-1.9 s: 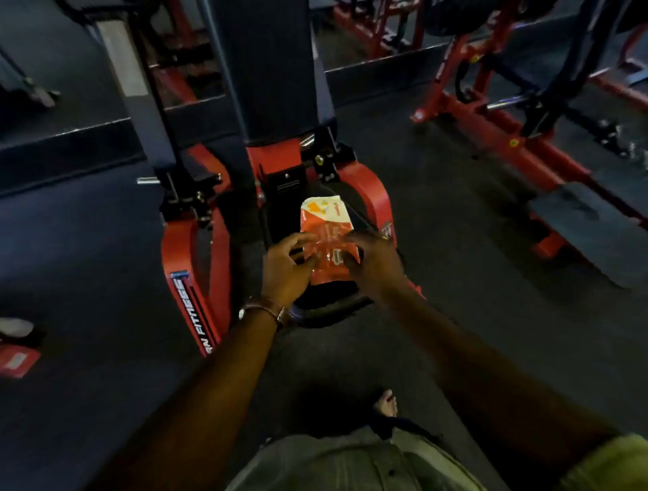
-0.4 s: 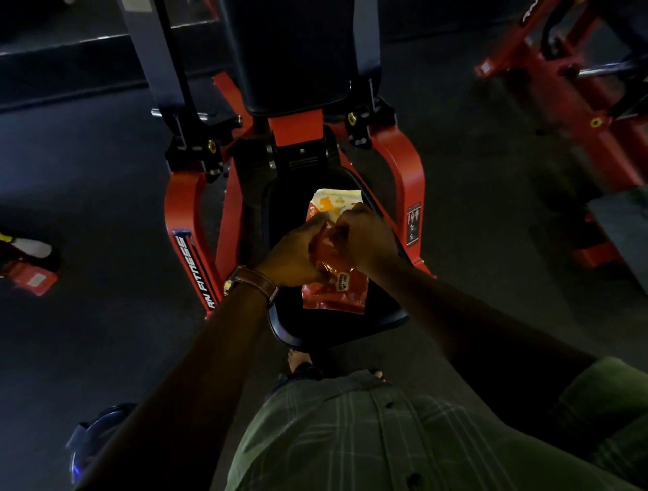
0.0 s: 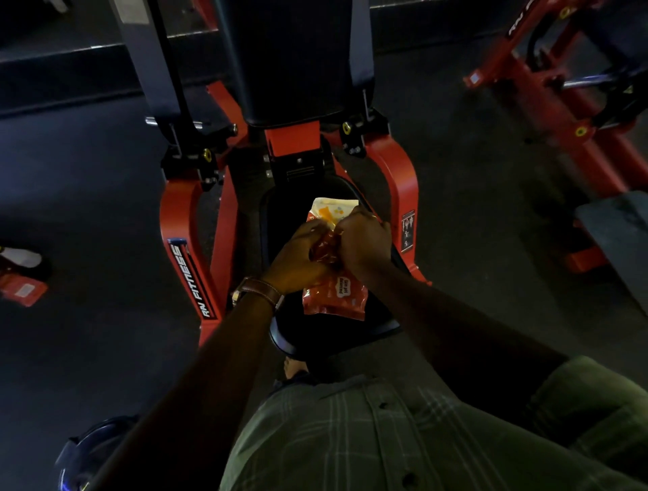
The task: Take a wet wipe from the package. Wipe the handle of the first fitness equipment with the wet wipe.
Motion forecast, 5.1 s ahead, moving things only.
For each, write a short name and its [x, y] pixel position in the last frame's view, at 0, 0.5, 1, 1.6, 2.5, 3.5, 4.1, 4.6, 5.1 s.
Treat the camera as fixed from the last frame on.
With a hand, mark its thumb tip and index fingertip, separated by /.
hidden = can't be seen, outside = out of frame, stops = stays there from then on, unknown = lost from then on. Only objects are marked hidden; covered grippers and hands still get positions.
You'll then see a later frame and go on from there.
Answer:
white wet wipe: hidden hidden hidden hidden hidden [337, 256] [351, 180] [376, 221] [351, 235]
left hand: [341, 268]/[334, 228] [341, 273]/[331, 227] [339, 275]/[332, 244] [337, 278]/[334, 263] [337, 279]/[315, 233] [339, 279]/[328, 260] [338, 275]/[308, 230] [351, 279]/[343, 252] [329, 209]/[345, 218]
right hand: [343, 232]/[341, 233] [340, 240]/[338, 244] [346, 286]/[345, 287] [338, 258]/[341, 247] [339, 226]/[335, 231] [353, 254]/[339, 253] [387, 174]/[376, 172] [394, 201]/[379, 194] [379, 220]/[378, 221]

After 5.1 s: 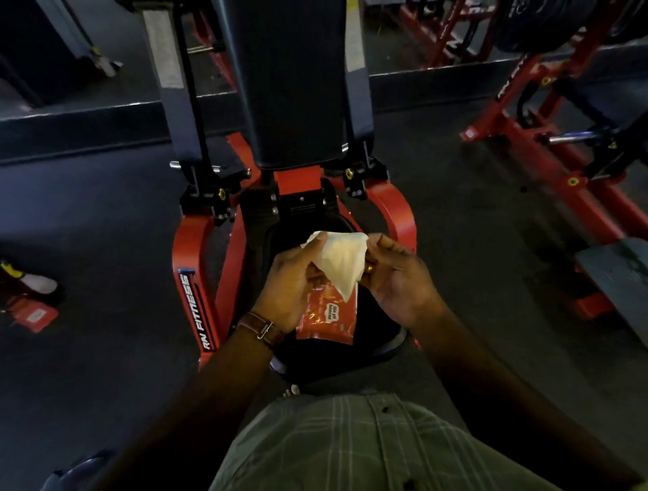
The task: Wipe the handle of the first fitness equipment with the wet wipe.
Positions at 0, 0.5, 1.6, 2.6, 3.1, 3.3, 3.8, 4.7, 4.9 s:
white wet wipe: [339, 259] [282, 271] outside outside outside outside [82, 37] outside [133, 5]
left hand: [320, 235]/[336, 245] [265, 281]/[241, 238] outside outside outside outside [64, 26]/[72, 33] outside outside/[143, 9]
right hand: [364, 246]/[363, 247] [299, 273]/[304, 255] [16, 248]/[36, 220] outside outside outside/[5, 83] [77, 36]/[89, 38] [126, 13]/outside [137, 21]/[129, 2]

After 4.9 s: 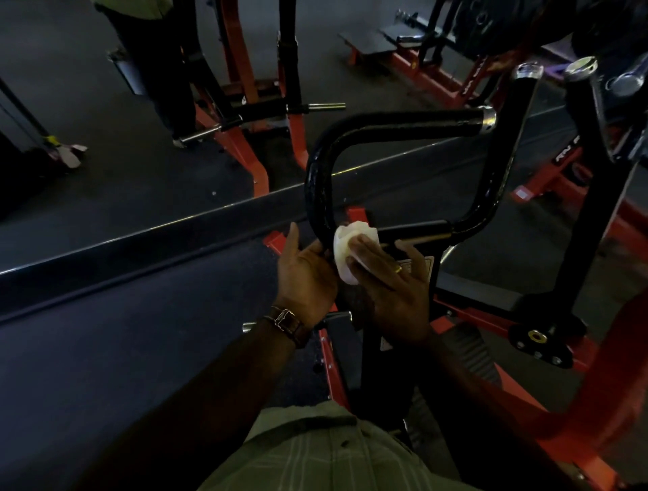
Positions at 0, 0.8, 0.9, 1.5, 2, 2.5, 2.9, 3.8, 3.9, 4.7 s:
white wet wipe: [352, 249] [354, 219] [354, 215] [342, 204] [322, 247] [310, 245] [315, 231] [304, 236] [310, 245] [339, 231]
left hand: [299, 224]/[345, 236] [289, 225]/[331, 226] [292, 226]/[331, 227] [286, 230]/[323, 231] [280, 221]/[333, 224] [287, 223]/[338, 223] [285, 227]/[331, 228] [289, 222]/[329, 222] [285, 220]/[331, 221] [336, 243]/[343, 231]
right hand: [356, 273]/[353, 253] [349, 229]/[347, 218] [345, 230]/[348, 229] [340, 212]/[344, 224] [322, 248]/[318, 225] [313, 245]/[314, 220] [327, 235]/[320, 207] [308, 242]/[312, 218] [309, 246]/[315, 221] [341, 240]/[336, 210]

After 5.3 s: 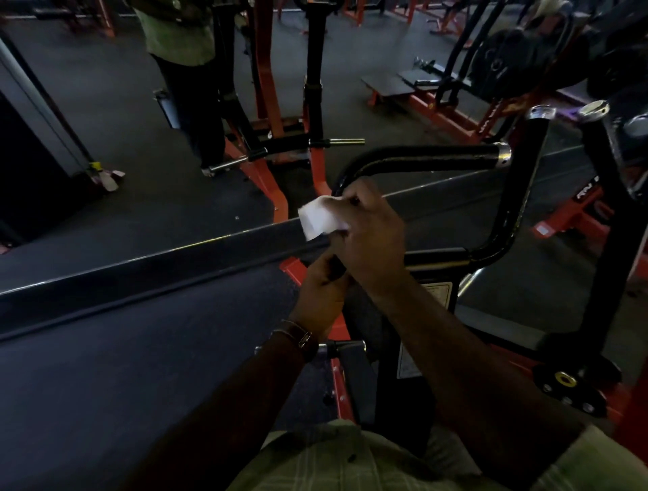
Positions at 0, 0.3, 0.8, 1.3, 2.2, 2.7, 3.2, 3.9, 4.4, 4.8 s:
white wet wipe: [321, 217] [317, 227] [345, 204] [370, 203] [324, 192] [342, 163] [341, 198] [359, 197] [337, 182] [342, 167]
left hand: [362, 273]/[362, 259] [357, 277]/[360, 264] [362, 269]/[363, 251] [359, 265]/[362, 259] [363, 259]/[363, 242] [360, 249]/[362, 244] [332, 190]/[356, 195] [327, 185]/[359, 203] stops
right hand: [336, 223]/[331, 203] [335, 234]/[333, 212] [352, 213]/[351, 185] [352, 216]/[348, 205] [337, 207]/[341, 188] [352, 190]/[359, 171] [351, 215]/[346, 180] [356, 197]/[357, 187] [336, 192]/[344, 166] [346, 171]/[354, 158]

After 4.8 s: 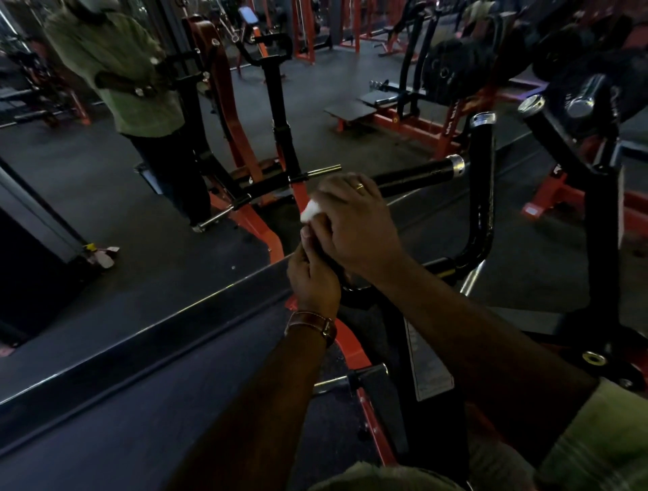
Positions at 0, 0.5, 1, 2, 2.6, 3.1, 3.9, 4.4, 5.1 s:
white wet wipe: [311, 211] [358, 205] [369, 211] [394, 191] [391, 194] [366, 172] [399, 193] [398, 204] [420, 161]
left hand: [305, 231]/[335, 243] [307, 227]/[334, 253] [306, 232]/[336, 259] [319, 183]/[328, 204] [316, 188]/[329, 209] [319, 185]/[328, 207] [322, 188]/[332, 217] [324, 185]/[335, 211] [364, 201]/[363, 167]
right hand: [316, 214]/[321, 199] [368, 214]/[364, 187] [350, 218]/[352, 205] [397, 198]/[405, 181] [391, 194]/[394, 195] [364, 171]/[371, 170] [405, 193]/[410, 190] [384, 214]/[386, 200] [411, 174]/[411, 170]

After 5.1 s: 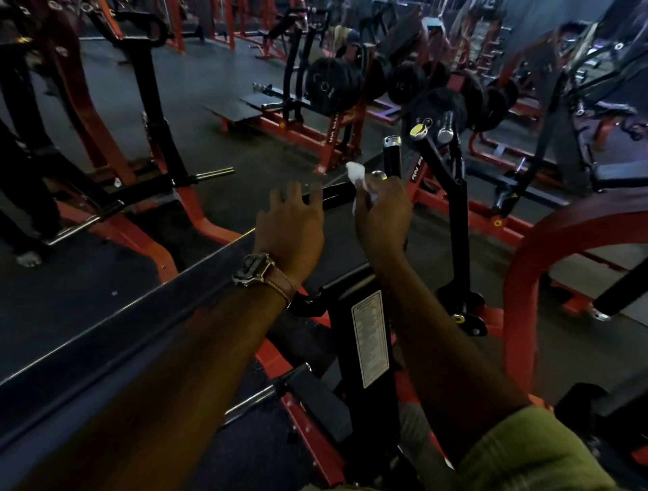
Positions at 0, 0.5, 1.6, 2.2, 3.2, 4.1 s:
white wet wipe: [357, 177] [341, 179] [351, 210] [350, 182] [364, 184] [373, 184]
left hand: [311, 214]/[307, 182] [302, 228]/[307, 189] [301, 227]/[311, 187] [302, 225]/[303, 190] [321, 215]/[316, 183] [331, 205]/[317, 186]
right hand: [352, 189]/[349, 185] [347, 177]/[342, 176] [358, 210]/[351, 211] [355, 196]/[352, 186] [362, 193]/[361, 183] [380, 193]/[378, 177]

